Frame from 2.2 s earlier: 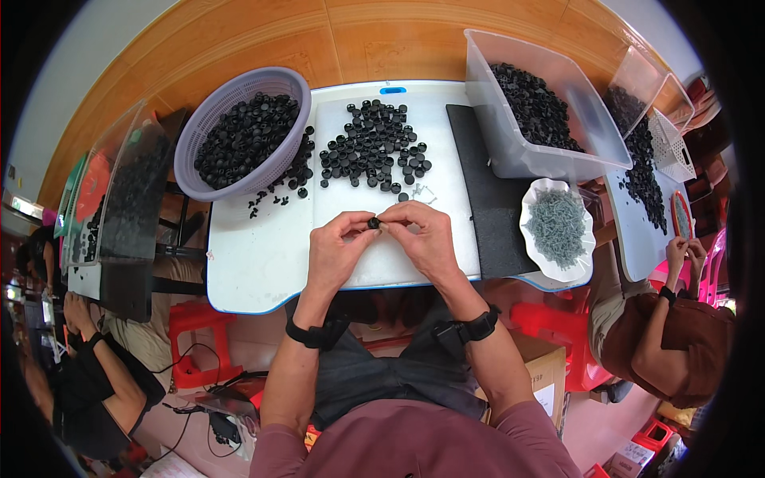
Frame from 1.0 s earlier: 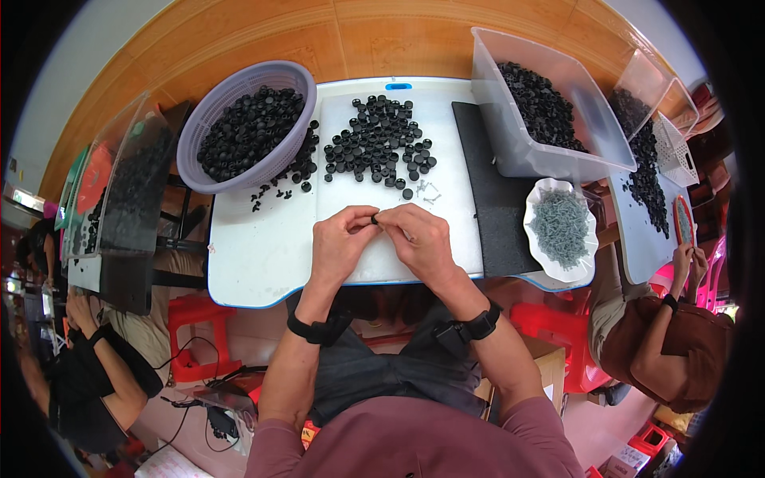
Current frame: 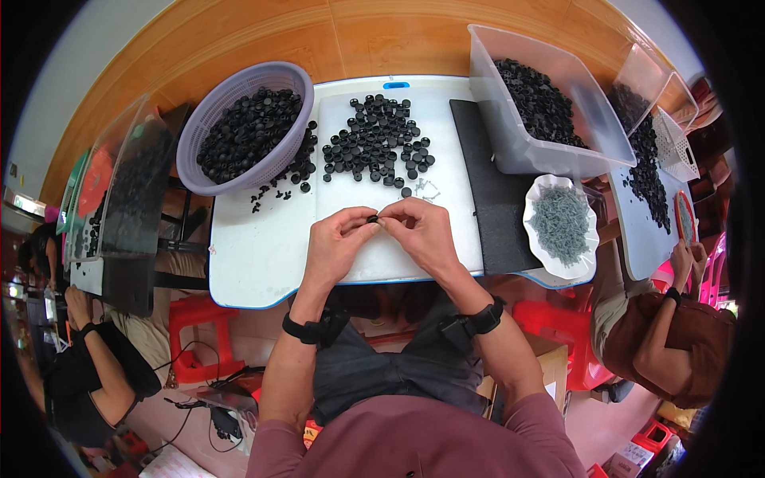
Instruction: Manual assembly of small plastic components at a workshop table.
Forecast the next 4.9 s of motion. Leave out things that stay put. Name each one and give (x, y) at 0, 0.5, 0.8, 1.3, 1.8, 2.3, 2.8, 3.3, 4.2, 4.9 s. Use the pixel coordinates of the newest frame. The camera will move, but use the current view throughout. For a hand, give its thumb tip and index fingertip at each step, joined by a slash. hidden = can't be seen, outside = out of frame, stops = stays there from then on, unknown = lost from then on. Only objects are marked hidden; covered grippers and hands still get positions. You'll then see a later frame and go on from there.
left hand: (375, 227)/(373, 213) (377, 228)/(376, 213) (377, 226)/(374, 213) (379, 238)/(378, 220) (380, 242)/(380, 224) (370, 229)/(366, 215) (320, 176)/(316, 157) (363, 181)/(351, 178) (376, 206)/(370, 199) (376, 213)/(370, 199)
right hand: (384, 221)/(385, 215) (385, 221)/(384, 216) (385, 221)/(384, 216) (392, 214)/(391, 210) (392, 215)/(390, 211) (394, 217)/(393, 214) (432, 187)/(431, 184) (430, 186)/(428, 185) (444, 183)/(442, 181) (390, 197)/(388, 192)

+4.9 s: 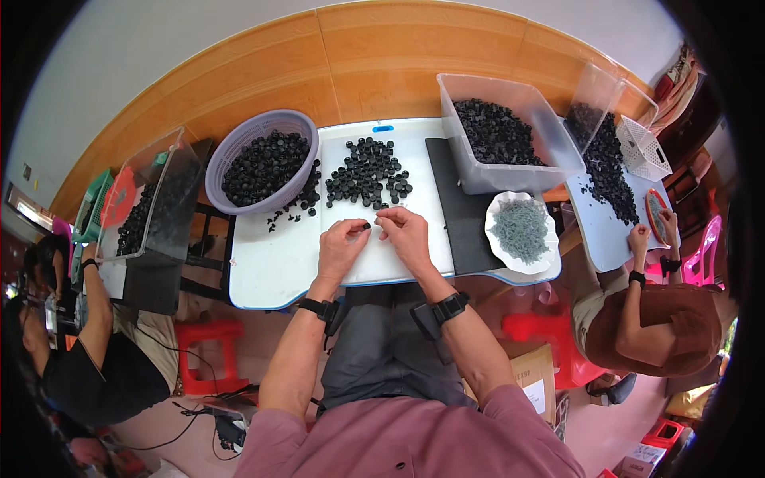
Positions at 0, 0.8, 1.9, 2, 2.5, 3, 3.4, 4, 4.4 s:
small black plastic insert: (366, 226) (367, 230) (369, 228) (369, 227) (372, 229) (374, 229) (375, 229) (384, 219) (384, 217)
left hand: (367, 233)/(362, 222) (369, 235)/(367, 226) (371, 236)/(367, 226) (370, 234)/(365, 225) (372, 235)/(369, 225) (374, 236)/(371, 226) (373, 236)/(372, 226) (331, 207)/(322, 198) (341, 218)/(334, 215)

